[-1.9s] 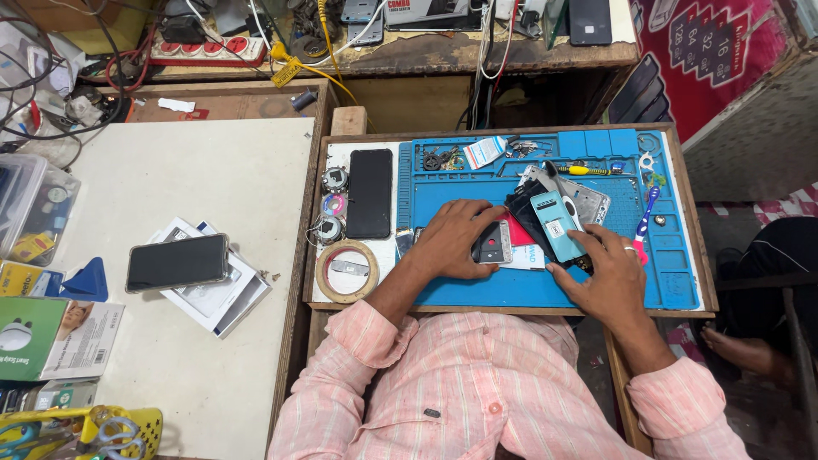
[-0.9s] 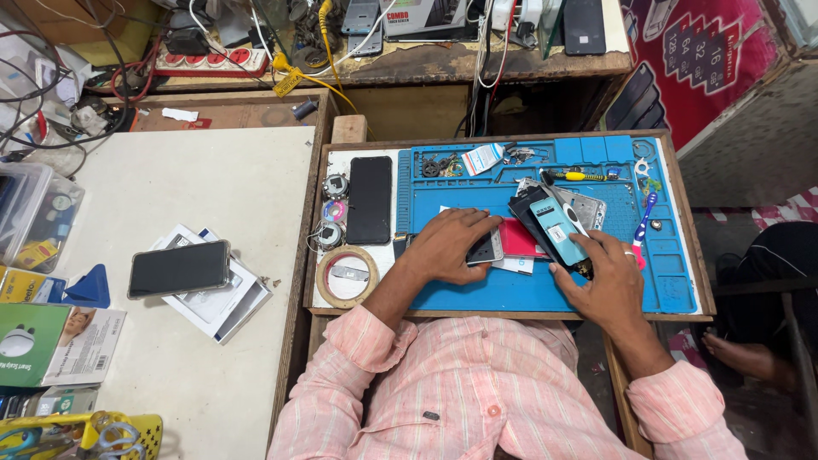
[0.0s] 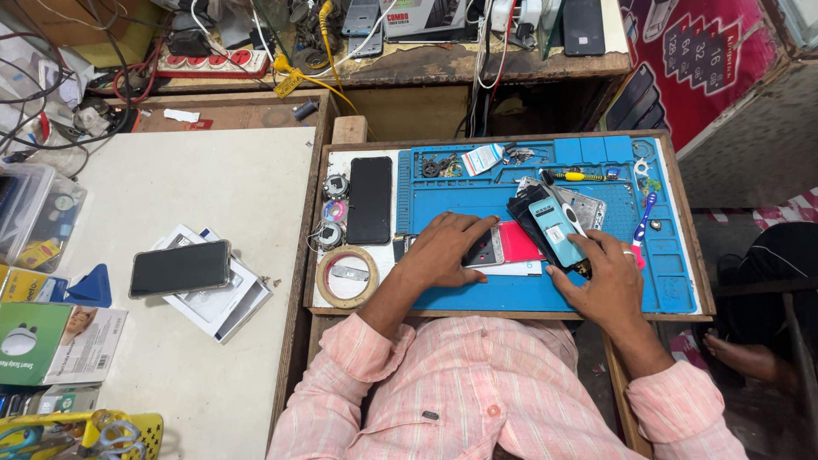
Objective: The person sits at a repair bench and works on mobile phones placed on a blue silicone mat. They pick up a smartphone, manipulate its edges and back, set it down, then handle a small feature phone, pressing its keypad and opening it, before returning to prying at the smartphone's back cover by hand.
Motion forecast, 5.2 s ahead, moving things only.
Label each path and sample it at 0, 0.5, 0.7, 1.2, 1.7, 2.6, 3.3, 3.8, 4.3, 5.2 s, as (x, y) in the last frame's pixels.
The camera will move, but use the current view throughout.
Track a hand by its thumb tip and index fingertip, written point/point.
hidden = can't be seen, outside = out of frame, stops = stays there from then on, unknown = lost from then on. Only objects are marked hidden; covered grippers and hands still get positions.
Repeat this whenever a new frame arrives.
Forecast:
teal and black keypad phone: (473, 244) (474, 243) (473, 244) (454, 242) stops
left hand: (481, 282)/(495, 218) (479, 275)/(498, 219) (477, 273)/(500, 219) (474, 275)/(476, 216) (461, 274)/(444, 224) (456, 267)/(450, 228) (457, 268)/(451, 233) (455, 268)/(454, 235) (455, 264)/(454, 237) (452, 258)/(451, 235)

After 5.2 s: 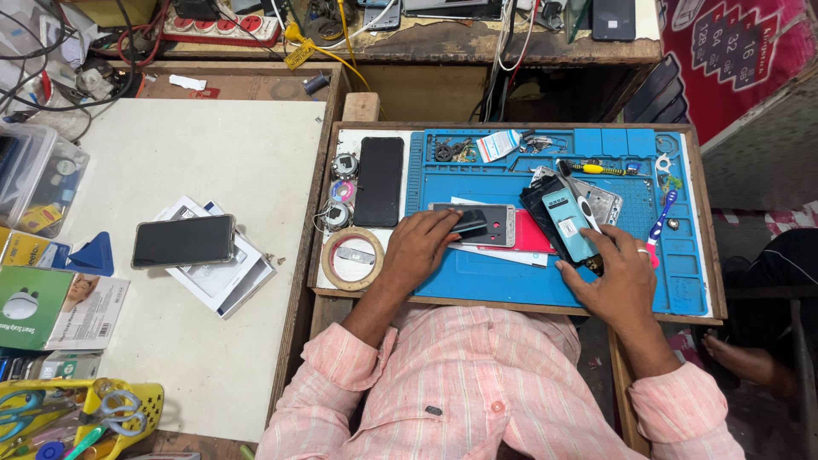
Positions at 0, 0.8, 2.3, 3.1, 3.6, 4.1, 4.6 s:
teal and black keypad phone: (460, 226) (457, 218) (447, 205) (466, 188) (449, 190) (461, 193) (465, 190)
left hand: (458, 237)/(458, 213) (454, 226)/(451, 205) (439, 219)/(440, 185) (470, 201)/(461, 172) (440, 198)/(442, 175) (455, 209)/(447, 185) (461, 206)/(450, 181)
right hand: (560, 266)/(585, 231) (562, 261)/(587, 226) (565, 260)/(590, 225) (481, 216)/(493, 185) (454, 200)/(454, 182) (474, 209)/(470, 191) (474, 201)/(469, 184)

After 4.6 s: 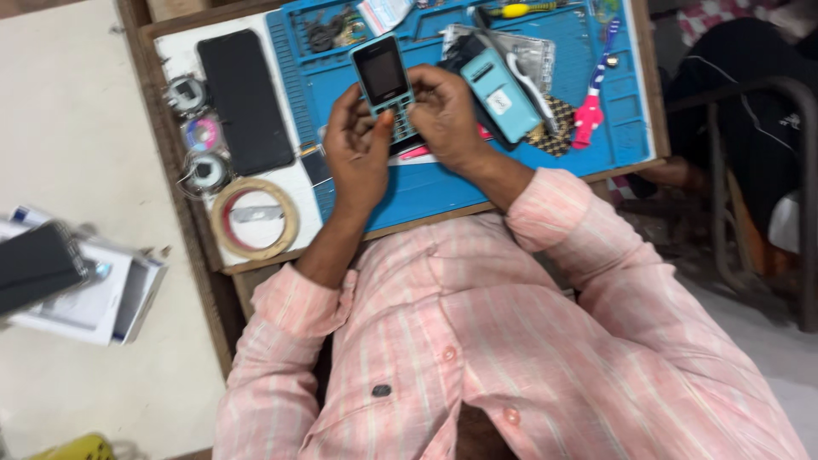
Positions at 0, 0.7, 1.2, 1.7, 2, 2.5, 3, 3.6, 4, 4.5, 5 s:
teal and black keypad phone: (387, 92) (396, 89) (392, 90) (390, 95) (392, 98) (392, 101) (398, 105) (376, 91) (374, 94) (354, 98) (356, 99)
left hand: (388, 116)/(364, 83) (402, 112)/(376, 76) (400, 110)/(378, 74) (397, 117)/(373, 83) (397, 115)/(375, 78) (398, 119)/(381, 83) (400, 122)/(385, 89) (359, 98)/(355, 66) (371, 106)/(353, 68) (363, 107)/(305, 60) (367, 108)/(306, 60)
right hand: (403, 105)/(390, 83) (417, 102)/(400, 80) (416, 102)/(399, 77) (413, 105)/(400, 81) (404, 101)/(395, 93) (400, 94)/(396, 104) (397, 102)/(396, 107) (396, 112)/(391, 75) (395, 141)/(382, 84) (387, 134)/(373, 104) (396, 133)/(372, 103)

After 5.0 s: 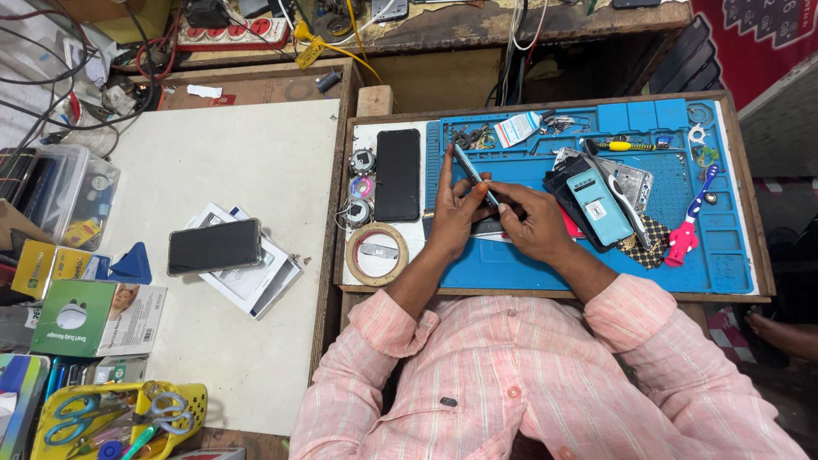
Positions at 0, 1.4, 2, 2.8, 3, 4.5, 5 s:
left hand: (483, 185)/(448, 148) (486, 188)/(450, 146) (488, 188)/(451, 147) (494, 201)/(450, 148) (495, 204)/(450, 147) (492, 200)/(448, 146) (499, 205)/(451, 144)

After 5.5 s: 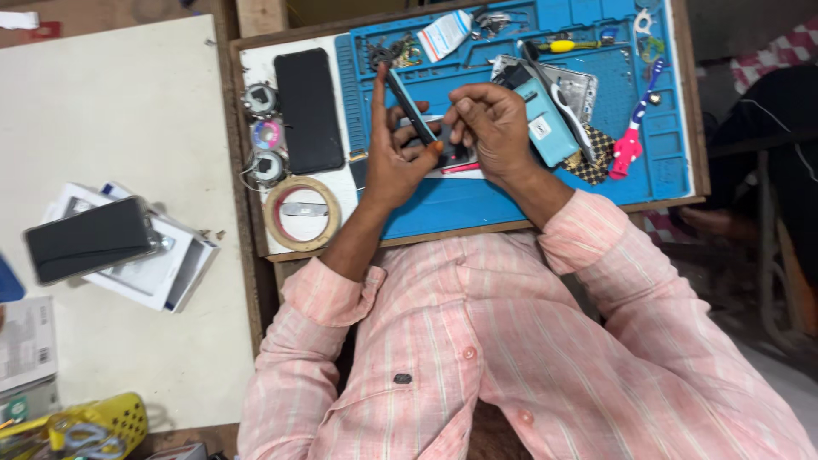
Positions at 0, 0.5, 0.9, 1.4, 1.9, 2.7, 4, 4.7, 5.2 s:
teal and black keypad phone: (413, 111) (412, 111) (415, 111) (441, 122) (436, 118) (437, 133) (440, 133) stops
left hand: (440, 146)/(375, 72) (440, 144)/(377, 69) (440, 145)/(378, 67) (458, 161)/(427, 77) (446, 158)/(410, 73) (446, 170)/(430, 79) (443, 168)/(426, 84) (444, 165)/(432, 86) (441, 165)/(432, 88)
right hand: (459, 99)/(451, 94) (509, 116)/(465, 90) (494, 92)/(454, 97) (452, 127)/(450, 101) (454, 126)/(451, 69) (458, 127)/(450, 83) (471, 104)/(462, 94) (471, 96)/(464, 88) (469, 95)/(465, 91)

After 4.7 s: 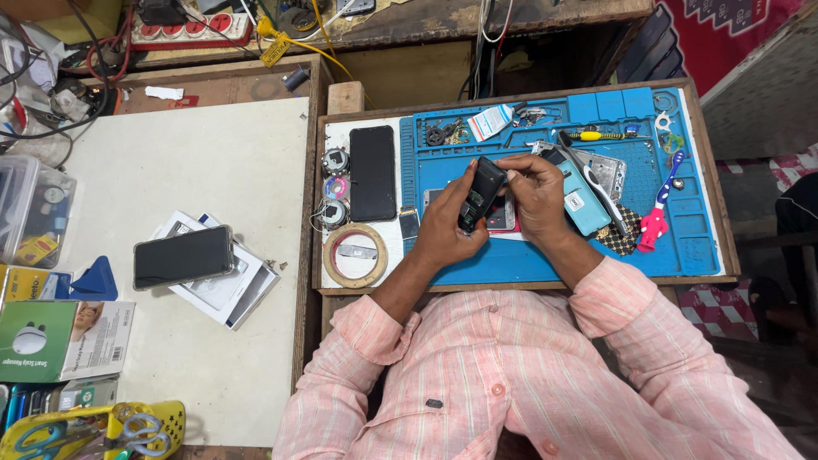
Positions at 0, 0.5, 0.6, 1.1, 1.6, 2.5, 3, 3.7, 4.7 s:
teal and black keypad phone: (481, 195) (481, 196) (481, 196) (479, 192) (478, 196) (441, 177) (451, 168) (458, 172) (461, 180)
left hand: (480, 224)/(473, 158) (477, 225)/(473, 161) (477, 224)/(474, 160) (479, 221)/(470, 156) (494, 216)/(471, 161) (457, 180)/(441, 158) (467, 193)/(416, 138) (446, 169)/(436, 147) (452, 169)/(445, 150)
right hand: (506, 169)/(501, 162) (505, 168)/(502, 164) (504, 167)/(502, 164) (503, 163)/(498, 160) (495, 168)/(492, 169) (473, 191)/(477, 192) (481, 189)/(483, 186) (482, 202)/(474, 184) (478, 210)/(469, 187)

